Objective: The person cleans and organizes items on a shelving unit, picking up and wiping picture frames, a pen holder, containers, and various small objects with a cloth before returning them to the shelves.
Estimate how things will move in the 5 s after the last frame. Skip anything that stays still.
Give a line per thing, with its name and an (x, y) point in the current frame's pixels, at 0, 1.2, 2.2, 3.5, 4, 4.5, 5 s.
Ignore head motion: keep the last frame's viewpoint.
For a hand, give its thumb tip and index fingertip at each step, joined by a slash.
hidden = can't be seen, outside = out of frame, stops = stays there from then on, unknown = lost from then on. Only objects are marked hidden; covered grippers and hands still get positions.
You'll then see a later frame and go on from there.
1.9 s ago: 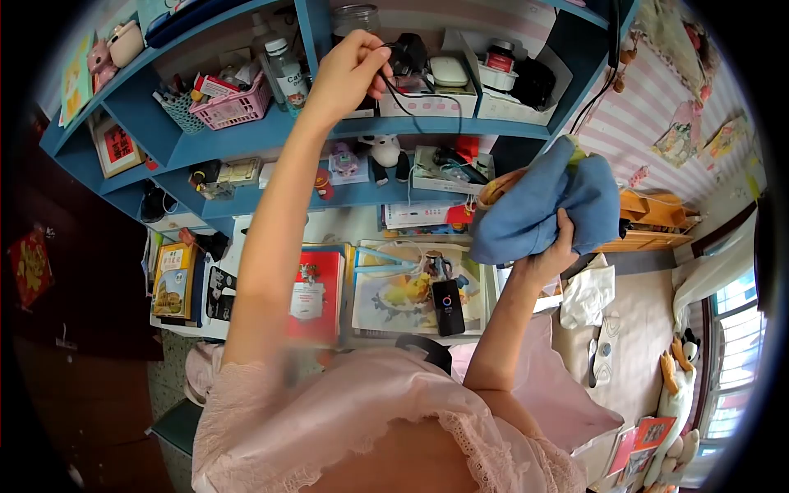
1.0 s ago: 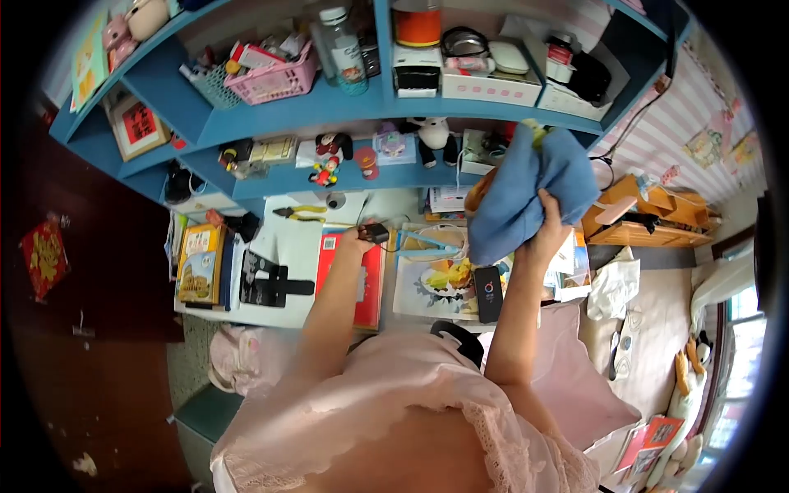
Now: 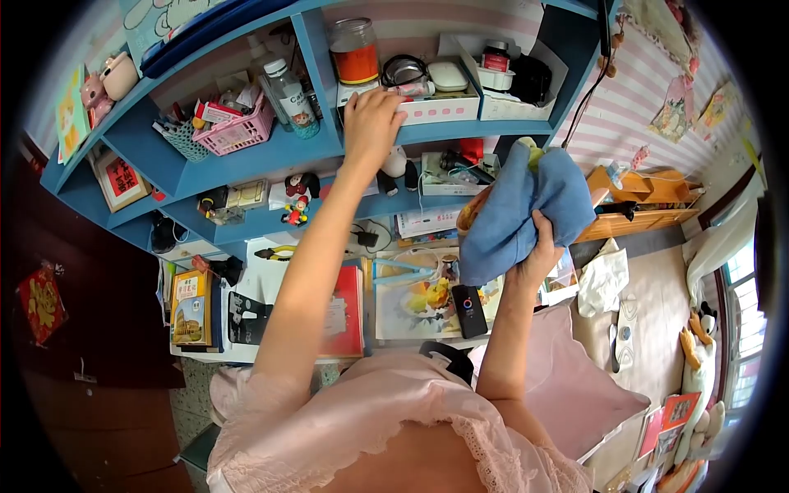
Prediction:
blue cleaning cloth: (524, 212) (501, 181) (459, 182) (410, 245) (367, 224) (284, 293) (253, 280)
clear jar with orange label: (354, 53) (428, 119) (401, 188) (365, 189) (294, 217) (185, 266) (222, 264)
left hand: (402, 115)/(401, 96) (444, 150)/(360, 78) (361, 160)/(399, 152) (330, 150)/(340, 146) (285, 181)/(279, 166) (218, 268)/(190, 220) (227, 262)/(215, 241)
right hand: (539, 213)/(555, 198) (510, 188)/(523, 176) (448, 202)/(451, 176) (428, 196)/(416, 186) (370, 220)/(377, 196) (282, 235)/(272, 228) (251, 258)/(267, 237)

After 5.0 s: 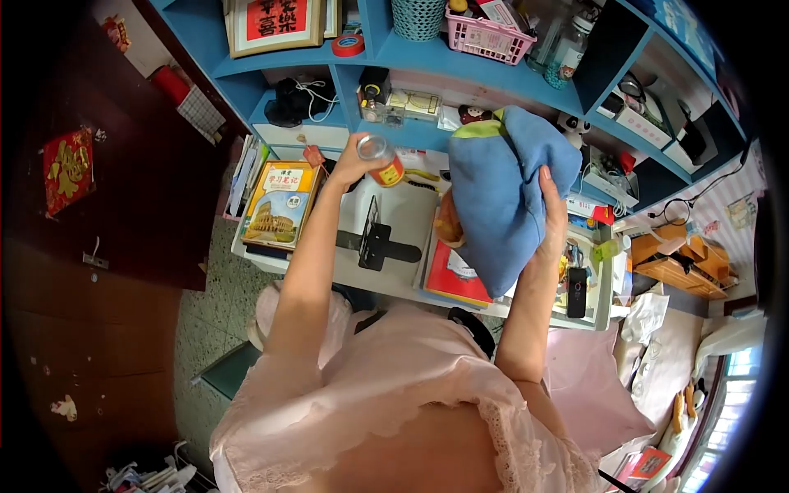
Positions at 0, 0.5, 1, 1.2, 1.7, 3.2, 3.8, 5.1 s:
blue cleaning cloth: (505, 191) (557, 213) (602, 208) (628, 214) (655, 220) (629, 213) (618, 211) (655, 176)
clear jar with orange label: (381, 161) (377, 197) (370, 196) stops
white package with black tray: (611, 104) (611, 104) (611, 104) (611, 104) (616, 82) (644, 159) (635, 170) (652, 211)
left hand: (387, 162)/(370, 134) (375, 201)/(372, 178) (538, 154)/(542, 133) (619, 141)/(627, 126) (611, 100)/(618, 95) (641, 139)/(638, 122) (636, 165)/(640, 143) (628, 224)/(648, 224)
right hand: (548, 170)/(532, 156) (593, 204)/(584, 191) (635, 202)/(622, 190) (657, 209)/(644, 196) (680, 214)/(665, 202) (648, 194)/(639, 177) (639, 199)/(628, 181) (677, 223)/(656, 172)

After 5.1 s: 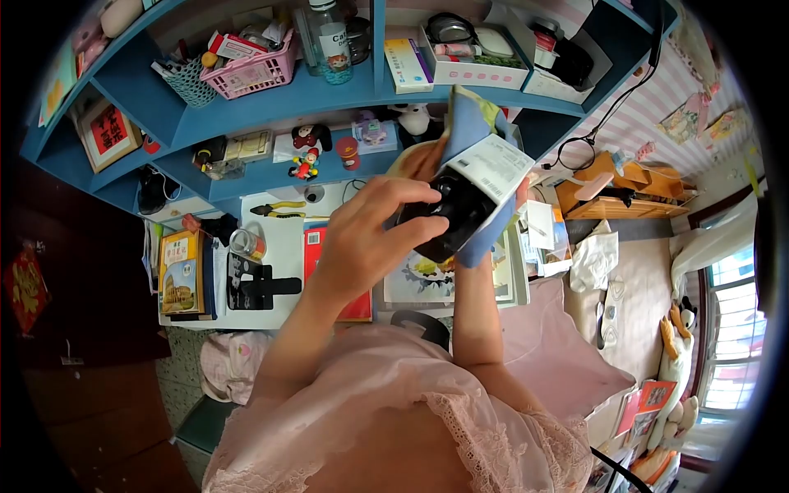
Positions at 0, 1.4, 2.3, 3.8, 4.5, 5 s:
blue cleaning cloth: (481, 136) (317, 208) (503, 178) (436, 203) (409, 204) (303, 219)
white package with black tray: (475, 191) (273, 229) (276, 257) stops
white, yellow and purple medicine box: (408, 65) (408, 65) (414, 74) (401, 141) (351, 154) (255, 198)
left hand: (415, 231)/(439, 225) (264, 227)/(256, 211) (408, 116)/(421, 92) (352, 138)/(364, 122) (349, 165)/(340, 144) (262, 210)/(251, 210)
right hand: (542, 185)/(481, 130) (304, 202)/(325, 178) (529, 160)/(530, 151) (446, 153)/(417, 145) (424, 151)/(395, 148) (303, 197)/(310, 186)

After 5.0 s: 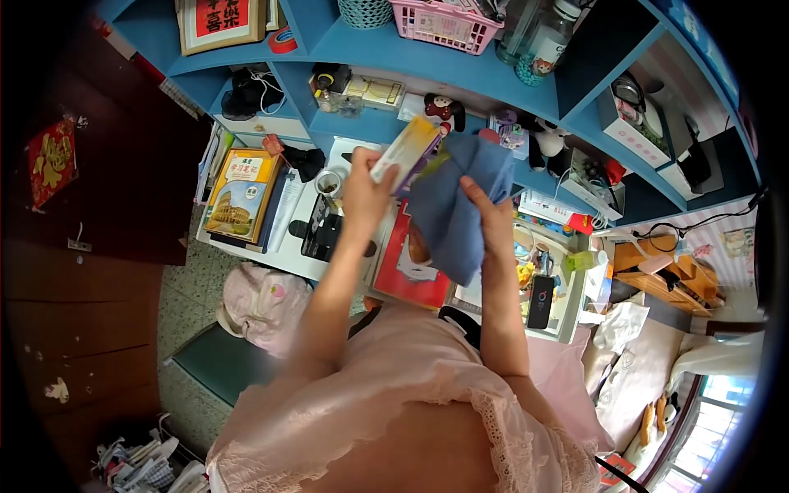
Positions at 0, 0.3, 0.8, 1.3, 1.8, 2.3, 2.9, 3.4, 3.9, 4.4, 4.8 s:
blue cleaning cloth: (454, 200) (483, 195) (609, 139) (617, 217) (663, 238) (668, 238) (665, 196) (664, 193) (660, 184) (658, 184) (658, 211)
white, yellow and purple medicine box: (408, 154) (360, 187) (361, 178) stops
white storage box with pink dots: (637, 129) (637, 129) (637, 129) (642, 134) (621, 118) stops
white cardboard box with open flaps: (690, 170) (690, 170) (690, 170) (690, 170) (690, 170) (681, 161) (664, 148) (661, 145) (659, 145) (671, 160) (672, 159)
dark bottle with silver cap: (700, 150) (700, 150) (700, 150) (700, 150) (700, 150) (700, 150) (700, 150) (700, 150) (700, 150) (707, 162) (682, 175)
left hand: (399, 168)/(383, 162) (354, 190)/(346, 179) (553, 156)/(558, 140) (632, 146)/(635, 129) (607, 124)/(621, 104) (665, 164)/(669, 164) (650, 85)/(653, 79) (649, 84)/(652, 83) (663, 97)/(660, 86) (704, 160)/(719, 144) (673, 184)/(693, 151)
right hand: (469, 179)/(468, 169) (501, 181)/(500, 172) (596, 159)/(624, 130) (621, 220)/(626, 208) (665, 241)/(667, 235) (670, 241)/(673, 234) (661, 208)/(673, 191) (661, 206)/(673, 188) (660, 198)/(672, 177) (659, 198)/(670, 179) (659, 213)/(669, 202)

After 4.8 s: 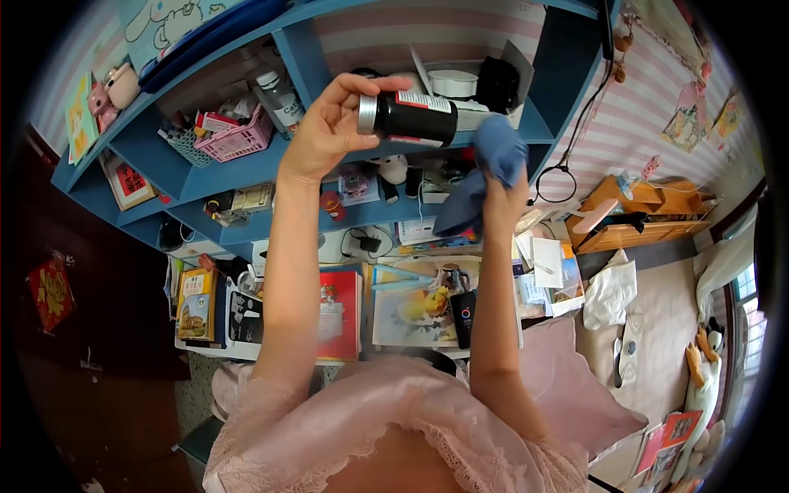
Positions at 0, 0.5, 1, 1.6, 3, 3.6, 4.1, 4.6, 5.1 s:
blue cleaning cloth: (491, 166) (385, 215) (307, 274) (341, 267) (541, 254) (550, 250) (503, 243) (426, 248) (391, 251)
dark bottle with silver cap: (411, 118) (324, 208) (303, 239) (282, 275) (334, 239) stops
red packet: (474, 157) (474, 157) (474, 157) (474, 157) (474, 157) (469, 158) (467, 185) (403, 203) (370, 220)
left hand: (377, 143)/(374, 90) (300, 202)/(310, 187) (284, 257)/(266, 232) (282, 272)/(272, 269) (470, 187)/(456, 153) (469, 159)/(455, 144) (461, 179)/(463, 177) (411, 221)/(413, 206) (367, 230)/(360, 226)
right hand: (491, 168)/(502, 146) (392, 201)/(405, 182) (296, 229)/(296, 224) (335, 237)/(350, 232) (564, 236)/(561, 231) (570, 233)/(565, 229) (512, 226)/(510, 223) (427, 224)/(434, 214) (388, 231)/(398, 217)

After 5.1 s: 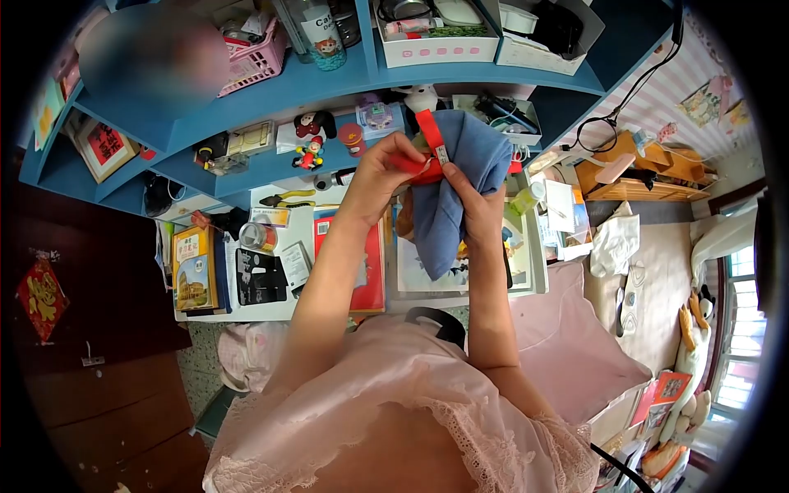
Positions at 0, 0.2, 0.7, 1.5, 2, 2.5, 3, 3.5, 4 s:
blue cleaning cloth: (451, 191) (442, 194) (411, 194) (466, 206) (575, 204) (578, 193) (583, 197) (571, 196) (528, 179)
red packet: (425, 154) (412, 159) (305, 180) (285, 232) stops
small teal and white packet: hidden hidden hidden hidden hidden hidden (458, 112) (468, 109) (494, 145)
left hand: (423, 166)/(415, 161) (413, 173)/(400, 167) (312, 176)/(314, 171) (329, 184)/(321, 172) (464, 137)/(457, 138) (504, 136)/(503, 117) (492, 121)/(486, 106) (488, 99)/(483, 103) (522, 161)/(515, 151)
right hand: (451, 168)/(456, 152) (442, 170)/(447, 155) (403, 178)/(414, 165) (461, 188)/(467, 181) (583, 188)/(586, 183) (587, 180)/(588, 174) (592, 184)/(592, 177) (579, 181)/(578, 176) (535, 157)/(539, 145)

